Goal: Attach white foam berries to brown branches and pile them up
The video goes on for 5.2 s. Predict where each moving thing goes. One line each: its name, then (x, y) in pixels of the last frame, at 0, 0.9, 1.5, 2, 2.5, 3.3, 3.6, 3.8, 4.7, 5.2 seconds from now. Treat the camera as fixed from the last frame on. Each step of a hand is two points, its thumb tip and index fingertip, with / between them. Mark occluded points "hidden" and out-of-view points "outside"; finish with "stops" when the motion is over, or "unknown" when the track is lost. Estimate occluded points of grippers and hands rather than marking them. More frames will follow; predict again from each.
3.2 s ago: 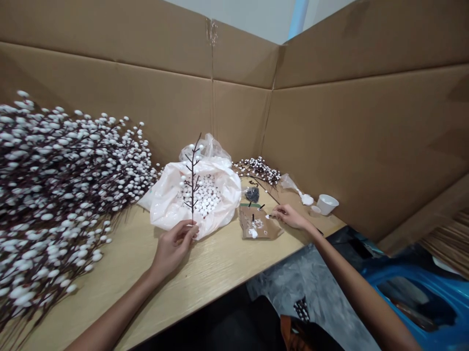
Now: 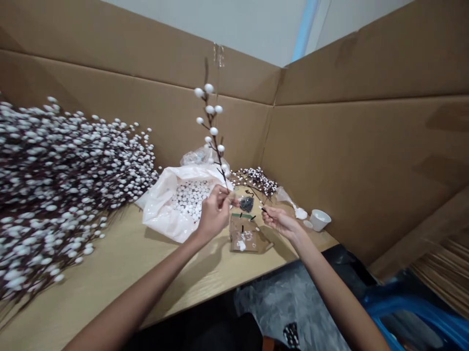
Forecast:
brown branch with white berries: (214, 137) (157, 169) (154, 173) (156, 179) (166, 180) (169, 178) (169, 178) (170, 178) (170, 178) (183, 178)
small black glue applicator stick: (264, 210) (208, 187) (205, 182) (182, 185) (174, 199) (174, 197) (174, 198) (175, 199) (183, 191) (199, 178)
left hand: (235, 195)/(231, 197) (178, 210)/(176, 215) (174, 215)/(173, 218) (177, 216)/(174, 223) (182, 219)/(177, 225) (183, 219)/(178, 224) (183, 219)/(178, 224) (183, 219)/(179, 224) (182, 220)/(178, 225) (183, 224)/(182, 228)
right hand: (262, 212)/(266, 212) (209, 192)/(213, 185) (205, 186)/(209, 183) (184, 185)/(187, 186) (179, 200)/(177, 201) (178, 198)/(179, 197) (179, 200)/(178, 198) (181, 202)/(178, 200) (187, 193)/(186, 186) (201, 183)/(201, 180)

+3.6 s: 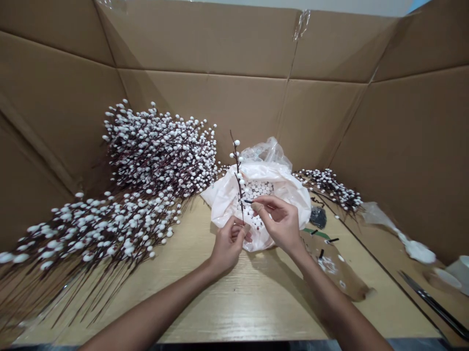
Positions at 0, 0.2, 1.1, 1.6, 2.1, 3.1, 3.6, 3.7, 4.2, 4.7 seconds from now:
brown branch with white berries: (238, 175) (239, 176) (239, 176) (251, 177) (255, 179) (258, 178) (270, 184) stops
small black glue applicator stick: (248, 202) (247, 202) (261, 196) (278, 181) (274, 183) (307, 170) stops
left hand: (252, 226)/(245, 229) (253, 226)/(245, 229) (251, 226)/(245, 229) (250, 230)/(249, 234) (250, 232)/(250, 236) (250, 233)/(251, 238) (253, 238)/(254, 244) stops
right hand: (254, 205)/(253, 202) (254, 206)/(251, 204) (265, 198)/(264, 190) (282, 188)/(280, 184) (278, 190)/(277, 185) (313, 177)/(311, 175) (308, 181)/(307, 176) (307, 181)/(306, 176) (307, 180)/(305, 176) (311, 177)/(308, 175)

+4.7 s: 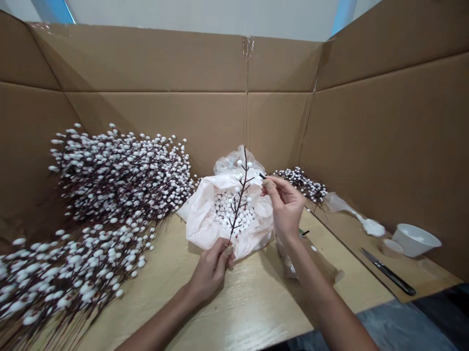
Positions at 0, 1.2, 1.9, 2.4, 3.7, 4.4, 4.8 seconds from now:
brown branch with white berries: (242, 192) (251, 195) stops
small black glue applicator stick: (262, 176) (273, 149) (279, 151) (277, 153) (282, 152) (286, 151) (289, 153)
right hand: (267, 181)/(266, 179) (283, 157)/(276, 155) (287, 156)/(283, 156) (287, 154)/(285, 158) (292, 150)/(288, 157) (294, 148)/(291, 156) (297, 150)/(294, 161)

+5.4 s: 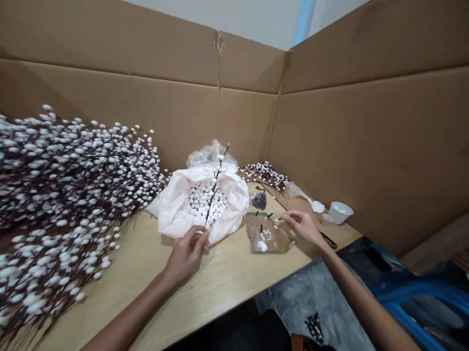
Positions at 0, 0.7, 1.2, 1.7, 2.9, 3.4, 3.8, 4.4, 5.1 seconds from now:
brown branch with white berries: (215, 185) (207, 184) (197, 183) (186, 177) (193, 37) (193, 59) (172, 72) (153, 92) (143, 91)
left hand: (207, 236)/(207, 234) (207, 234)/(206, 234) (205, 230)/(203, 231) (199, 227)/(200, 231) (200, 213)/(208, 210) (207, 195)/(205, 192) (172, 145)/(166, 141) (170, 143)/(164, 136) (168, 144)/(165, 134)
right hand: (281, 215)/(282, 221) (280, 223)/(279, 227) (263, 215)/(259, 210) (180, 211)/(187, 221) (203, 125)/(203, 132) (204, 129)/(204, 137) (195, 132)/(197, 142) (186, 141)/(184, 149) (184, 144)/(182, 153)

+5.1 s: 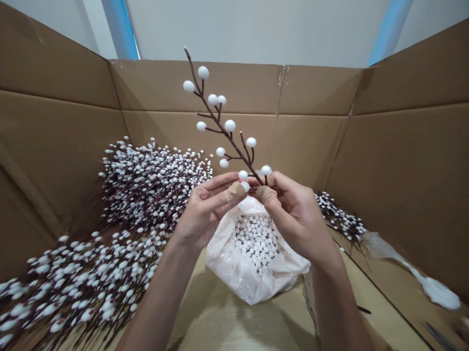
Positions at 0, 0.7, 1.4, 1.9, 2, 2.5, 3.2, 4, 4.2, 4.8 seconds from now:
brown branch with white berries: (228, 137) (219, 138) (219, 143) (242, 136) (272, 122) (284, 134) (275, 139) (267, 153) (259, 154) (268, 155)
white foam berry: (245, 186) (241, 193) (242, 192) (246, 183) (256, 171) (259, 170) (267, 188) (266, 195) (263, 197) (272, 198)
left hand: (241, 188)/(238, 176) (244, 195)/(238, 182) (244, 196)/(239, 183) (242, 193)/(236, 170) (242, 196)/(238, 173) (259, 212)/(260, 222) (282, 228)/(272, 243) (256, 241)/(259, 242) (260, 248)/(263, 251) (266, 237)/(267, 233)
right hand: (258, 190)/(253, 199) (253, 191)/(253, 204) (250, 190)/(251, 203) (256, 183)/(255, 191) (264, 179)/(260, 183) (257, 187)/(261, 193) (275, 173)/(273, 168) (264, 176)/(264, 177) (259, 180)/(260, 182) (268, 179)/(266, 179)

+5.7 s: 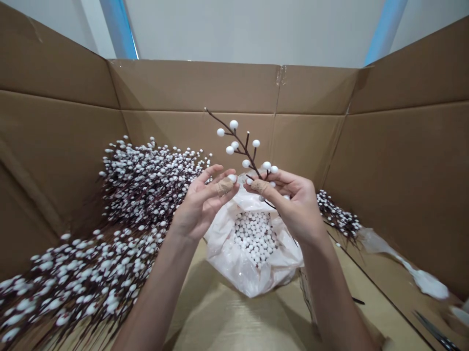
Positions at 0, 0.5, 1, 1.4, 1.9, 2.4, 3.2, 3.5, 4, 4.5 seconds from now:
brown branch with white berries: (249, 159) (240, 162) (236, 165) (236, 163) (238, 162) (242, 158) (248, 151) (247, 150) (243, 153) (247, 152)
white foam berry: (232, 178) (235, 181) (235, 182) (234, 181) (238, 184) (238, 183) (240, 180) (238, 181) (240, 183) (243, 183)
left hand: (228, 184)/(219, 170) (232, 187)/(222, 165) (233, 191)/(220, 165) (235, 189)/(219, 166) (241, 192)/(223, 167) (244, 188)/(226, 169) (245, 183)/(222, 170) (246, 186)/(222, 169) (252, 193)/(215, 167) (252, 194)/(216, 170)
right hand: (252, 183)/(252, 181) (254, 188)/(250, 185) (257, 191)/(250, 187) (256, 190)/(251, 186) (260, 188)/(252, 184) (260, 189)/(253, 183) (258, 187)/(255, 179) (258, 188)/(256, 179) (262, 191)/(258, 181) (263, 191)/(259, 180)

